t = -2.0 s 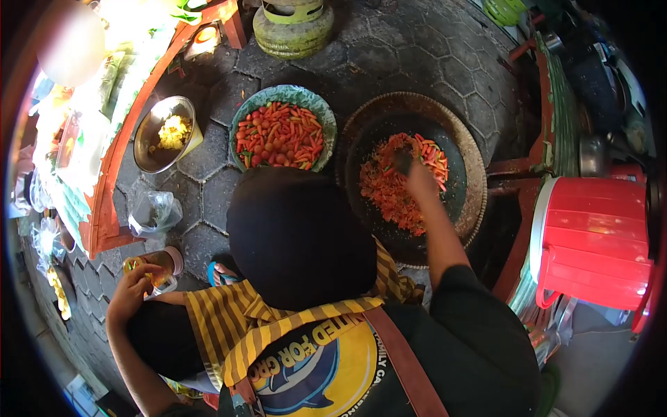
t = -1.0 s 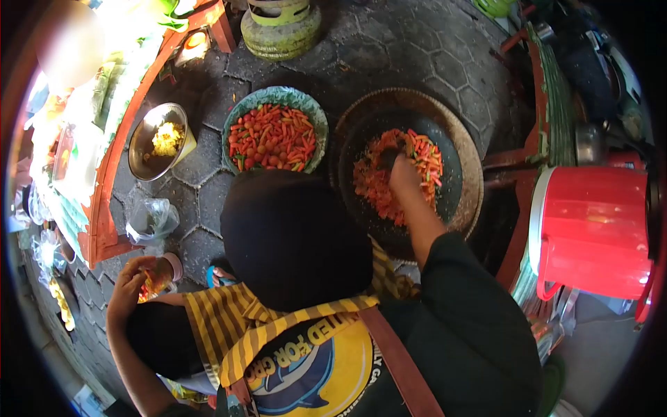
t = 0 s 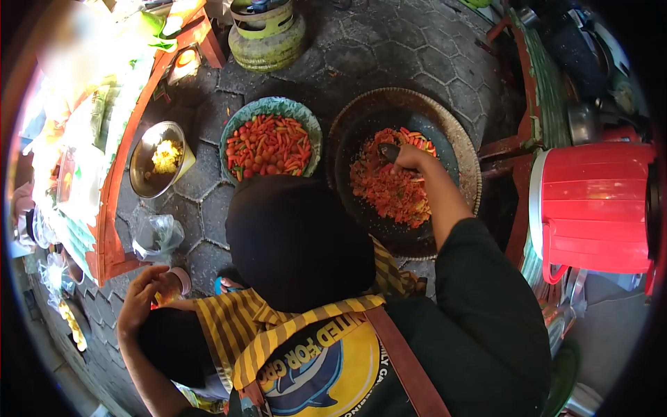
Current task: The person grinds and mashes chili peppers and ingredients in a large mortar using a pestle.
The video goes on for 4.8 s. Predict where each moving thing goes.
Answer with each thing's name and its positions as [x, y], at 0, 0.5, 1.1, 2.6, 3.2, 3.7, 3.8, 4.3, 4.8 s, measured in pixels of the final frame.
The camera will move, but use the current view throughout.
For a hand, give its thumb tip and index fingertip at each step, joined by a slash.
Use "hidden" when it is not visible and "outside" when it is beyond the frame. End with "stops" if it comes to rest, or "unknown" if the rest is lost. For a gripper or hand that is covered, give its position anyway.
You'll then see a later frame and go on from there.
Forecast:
dark stone pestle: [391, 152] [403, 152] [394, 158] [394, 168] [400, 157] [415, 157] [416, 162] [418, 157] [403, 161]
left hand: [156, 286]/[165, 271] [151, 288]/[159, 272] [145, 287]/[144, 260] [144, 288]/[142, 254] [142, 289]/[140, 254] [142, 292]/[142, 257] [140, 290]/[139, 254] [140, 289]/[139, 258] [142, 284]/[143, 254]
right hand: [396, 174]/[397, 165] [406, 172]/[408, 167] [397, 174]/[405, 159] [399, 176]/[406, 164] [406, 178]/[409, 174] [411, 170]/[416, 169] [409, 172]/[419, 169] [411, 171]/[422, 160] [404, 182]/[409, 168]

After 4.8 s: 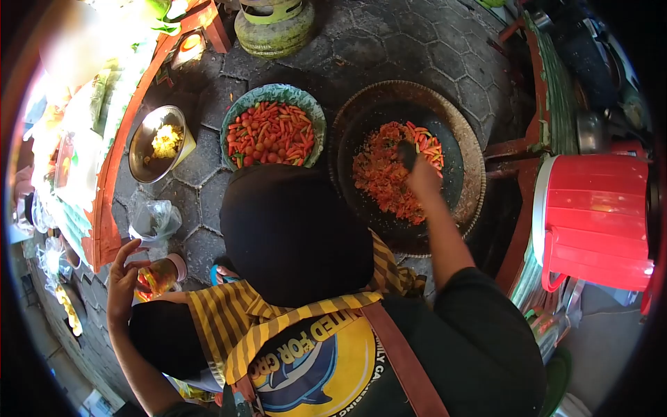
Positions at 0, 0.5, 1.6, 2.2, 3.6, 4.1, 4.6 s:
dark stone pestle: [407, 155] [393, 171] [401, 154] [418, 156] [405, 152] [391, 161] [398, 151]

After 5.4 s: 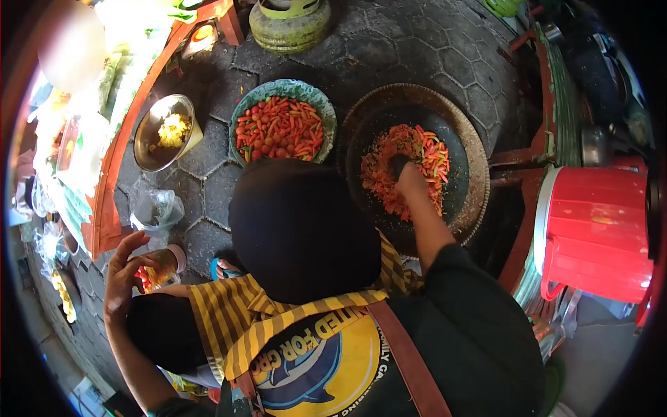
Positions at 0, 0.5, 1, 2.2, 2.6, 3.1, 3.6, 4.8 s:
dark stone pestle: [399, 166] [406, 152] [409, 145] [409, 173] [412, 155] [402, 167] [418, 171] [409, 155]
left hand: [143, 261]/[146, 234] [143, 263]/[144, 234] [141, 262]/[140, 232] [146, 260]/[148, 231] [147, 265]/[149, 235] [144, 263]/[146, 234] [145, 261]/[145, 230] [146, 251]/[152, 220]
right hand: [402, 182]/[413, 166] [412, 161]/[419, 145] [404, 165]/[410, 164] [418, 190]/[421, 176] [419, 173]/[424, 162] [411, 182]/[418, 168] [410, 182]/[414, 182] [418, 178]/[420, 167]

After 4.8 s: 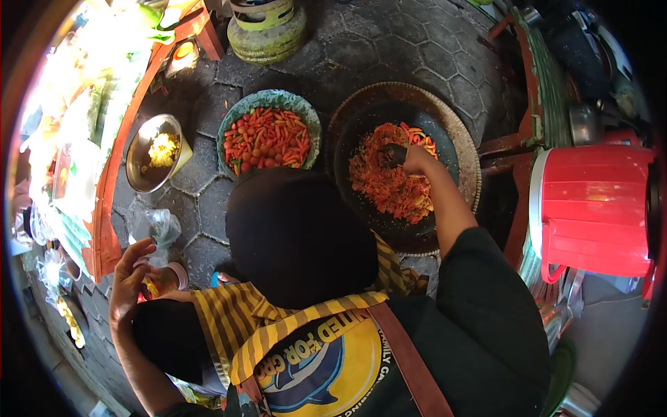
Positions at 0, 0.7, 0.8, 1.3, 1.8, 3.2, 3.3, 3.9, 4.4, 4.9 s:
left hand: [146, 270]/[149, 240] [145, 274]/[146, 245] [144, 275]/[145, 246] [144, 274]/[143, 246] [145, 283]/[146, 252] stops
right hand: [407, 175]/[408, 164] [397, 170]/[401, 161] [408, 179]/[409, 170] [407, 165]/[411, 153] [395, 174]/[404, 157] [403, 178]/[406, 169] [414, 176]/[416, 167] [398, 176]/[404, 162] [391, 164]/[399, 147] [394, 162]/[400, 156]

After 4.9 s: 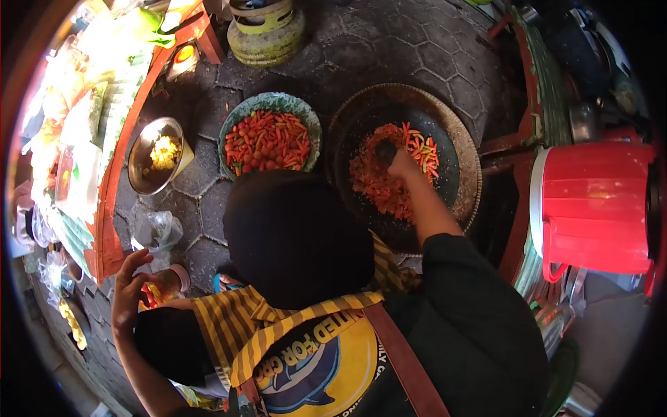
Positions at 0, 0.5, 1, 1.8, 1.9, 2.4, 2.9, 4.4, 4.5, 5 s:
dark stone pestle: [388, 152] [402, 158] [391, 154] [385, 157] [396, 149] [408, 150] [410, 151] [384, 163] [389, 153] [402, 159]
left hand: [147, 281]/[147, 252] [146, 282]/[145, 254] [148, 275]/[149, 246] [141, 274]/[136, 243] [141, 274]/[138, 242] [141, 278]/[138, 249] [144, 285]/[144, 255] [127, 276]/[118, 252] [125, 277]/[117, 249] [124, 281]/[116, 253]
right hand: [394, 162]/[400, 157] [397, 167]/[403, 162] [401, 167]/[400, 153] [392, 172]/[399, 163] [398, 169]/[402, 163] [407, 169]/[410, 165] [418, 168]/[421, 151] [393, 178]/[398, 163] [400, 166]/[404, 158] [407, 181]/[407, 167]

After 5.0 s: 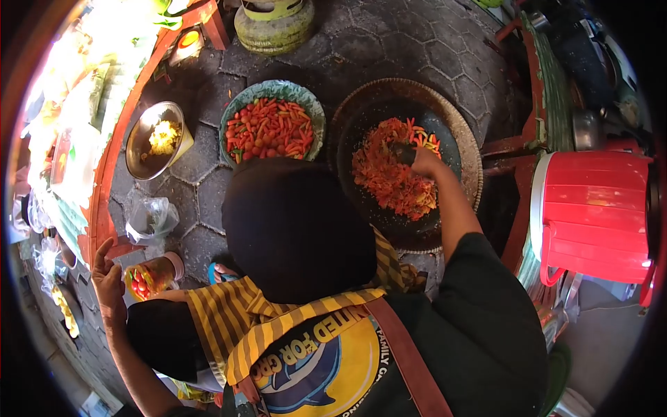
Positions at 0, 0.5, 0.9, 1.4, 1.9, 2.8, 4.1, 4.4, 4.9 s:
dark stone pestle: [405, 154] [400, 141] [405, 138] [421, 130] [411, 154] [401, 151] hidden hidden hidden
left hand: [117, 269]/[110, 239] [117, 262]/[109, 231] [116, 269]/[109, 233] [118, 265]/[108, 237] [117, 263]/[113, 228] [115, 261]/[117, 237] [101, 252]/[91, 220] [91, 273]/[65, 249] [100, 332]/[70, 328]
right hand: [409, 176]/[410, 162] [409, 162]/[412, 152] [408, 155]/[412, 153] [416, 154]/[420, 152] [408, 175]/[412, 160] [403, 167]/[406, 161] [394, 169]/[392, 147] [307, 143]/[298, 122] [303, 170]/[293, 152]

